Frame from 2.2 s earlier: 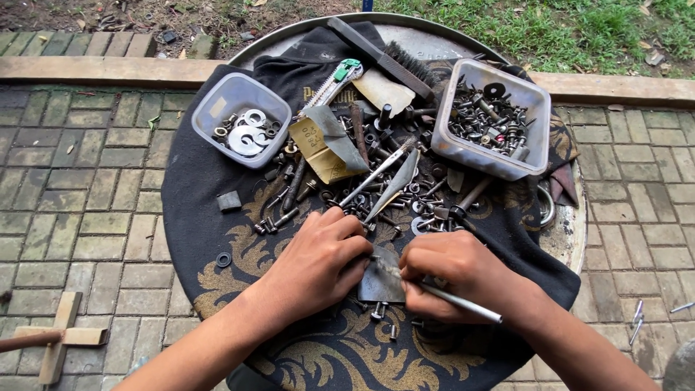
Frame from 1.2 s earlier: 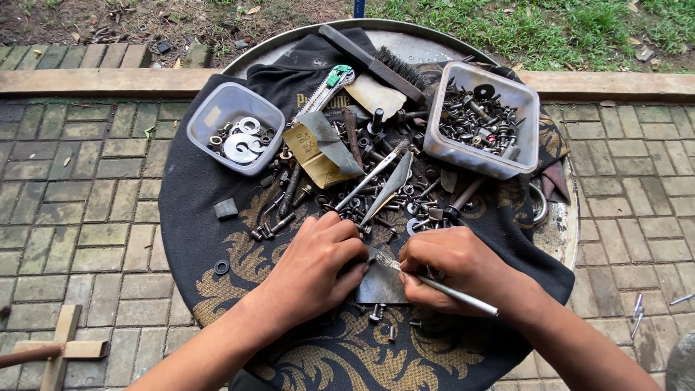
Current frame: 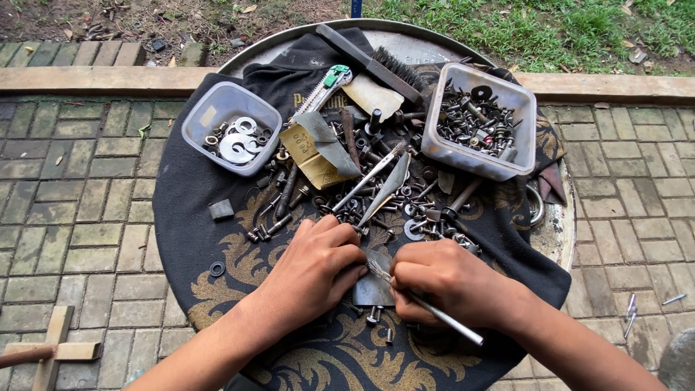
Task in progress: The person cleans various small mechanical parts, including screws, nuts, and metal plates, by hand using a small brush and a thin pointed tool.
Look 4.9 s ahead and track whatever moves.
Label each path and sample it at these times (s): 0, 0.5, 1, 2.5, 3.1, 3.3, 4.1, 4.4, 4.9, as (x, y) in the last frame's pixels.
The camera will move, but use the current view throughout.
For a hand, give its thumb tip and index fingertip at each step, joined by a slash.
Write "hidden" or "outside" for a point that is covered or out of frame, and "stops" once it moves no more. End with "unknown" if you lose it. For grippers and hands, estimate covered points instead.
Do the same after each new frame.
small silver-handled brush: (426, 304) (428, 304) (436, 302) (465, 271) (534, 313) (543, 360) (599, 367) (585, 361) (586, 347)
black cloth with gold pattern: (356, 237) (356, 237) (356, 237) (356, 237) (356, 237) (303, 229) (316, 218) (314, 216) (325, 214)
left hand: (369, 269)/(363, 265) (369, 268)/(363, 265) (368, 271)/(363, 266) (350, 246)/(348, 252) (423, 288)/(449, 263) (487, 337)/(513, 262) (500, 273)/(528, 258) (525, 252)/(525, 259) (521, 261)/(518, 273)
right hand: (391, 286)/(416, 290) (393, 289)/(414, 293) (404, 290)/(412, 292) (417, 257)/(412, 262) (492, 285)/(507, 297) (502, 329)/(520, 344) (569, 337)/(582, 349) (557, 326)/(574, 354) (550, 299)/(562, 328)

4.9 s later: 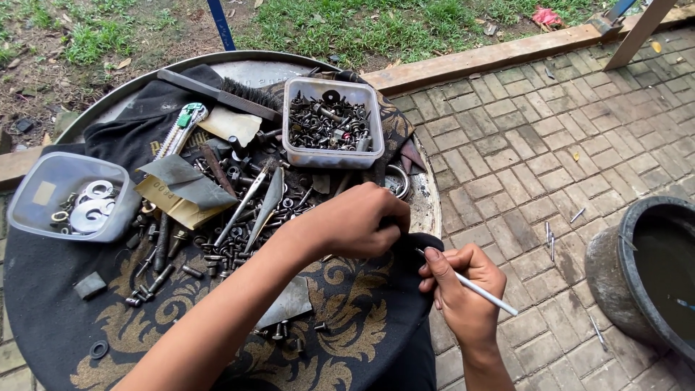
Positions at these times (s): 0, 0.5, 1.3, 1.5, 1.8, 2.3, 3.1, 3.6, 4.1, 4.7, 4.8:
small silver-handled brush: (465, 281) (461, 284) (465, 280) (463, 286) (461, 290) (475, 310) (529, 302) (469, 268) (469, 258) (487, 256) (489, 259)
left hand: (391, 231)/(395, 240) (394, 234)/(405, 238) (405, 241)/(427, 235) (408, 243)/(428, 240) (410, 242)/(423, 238) (407, 223)/(427, 213) (407, 220)/(419, 215) (421, 219)/(426, 208) (421, 222)/(416, 207) (418, 228)/(454, 189) (419, 227)/(453, 190)
right hand: (431, 253)/(446, 273) (430, 252)/(437, 271) (436, 250)/(445, 271) (436, 257)/(445, 278) (438, 260)/(445, 281) (449, 278)/(458, 292) (509, 253)/(517, 272) (447, 235)/(458, 251) (455, 223)/(462, 240) (470, 218)/(478, 239) (466, 221)/(477, 241)

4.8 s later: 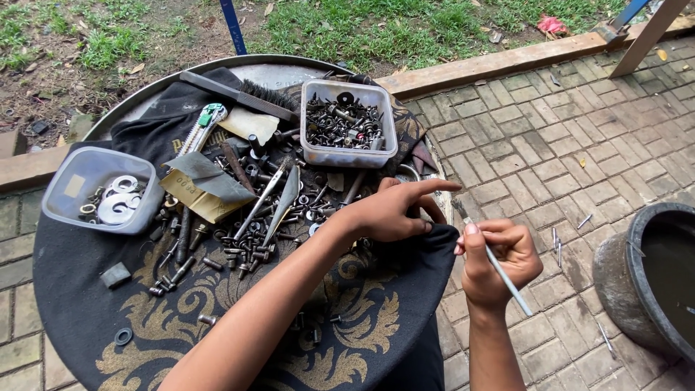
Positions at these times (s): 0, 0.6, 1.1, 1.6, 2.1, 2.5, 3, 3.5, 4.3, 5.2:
small silver-handled brush: (493, 258) (478, 250) (323, 158) (327, 188) (317, 206) (315, 210) (314, 212) (317, 212) (324, 198) (327, 198)
left hand: (424, 227)/(458, 191) (423, 173)/(432, 171) (261, 223)/(267, 228) (255, 235)/(249, 235) (260, 236)/(261, 212) (265, 235)/(264, 218) (264, 229)/(262, 220) (273, 237)/(269, 232) (274, 244)/(273, 240) (271, 248)/(271, 243)
right hand: (471, 221)/(482, 241) (460, 240)/(469, 246) (260, 150)/(281, 162) (280, 181)/(304, 195) (269, 201)/(294, 212) (268, 205)/(293, 217) (268, 207)/(293, 218) (269, 205)/(295, 220) (284, 182)/(290, 184) (282, 178)/(297, 195)

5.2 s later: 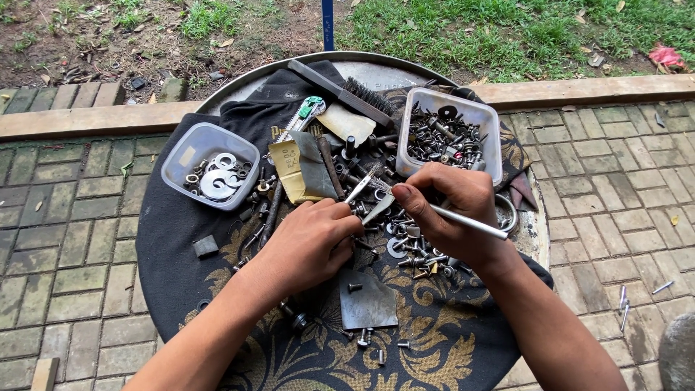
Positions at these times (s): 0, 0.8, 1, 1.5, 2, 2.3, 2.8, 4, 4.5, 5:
small silver-handled brush: (440, 211) (443, 207) (432, 202) (426, 189) (426, 188) (422, 189) (418, 207) (422, 228) (413, 220) (421, 208)
left hand: (350, 244)/(351, 239) (364, 251)/(353, 246) (374, 254)/(359, 251) (398, 247)/(391, 244) (369, 275)/(367, 277) (341, 295)/(330, 297) (328, 294)/(333, 296) (346, 284)/(334, 279) (339, 280)/(341, 273) (340, 283)/(337, 274)
right hand: (397, 180)/(404, 200) (403, 178)/(409, 200) (392, 175)/(405, 177) (394, 168)/(399, 165) (396, 166)/(399, 168) (394, 173)/(396, 178) (382, 195)/(388, 199) (387, 213)/(411, 230) (375, 200)/(379, 221) (382, 188)/(390, 202)

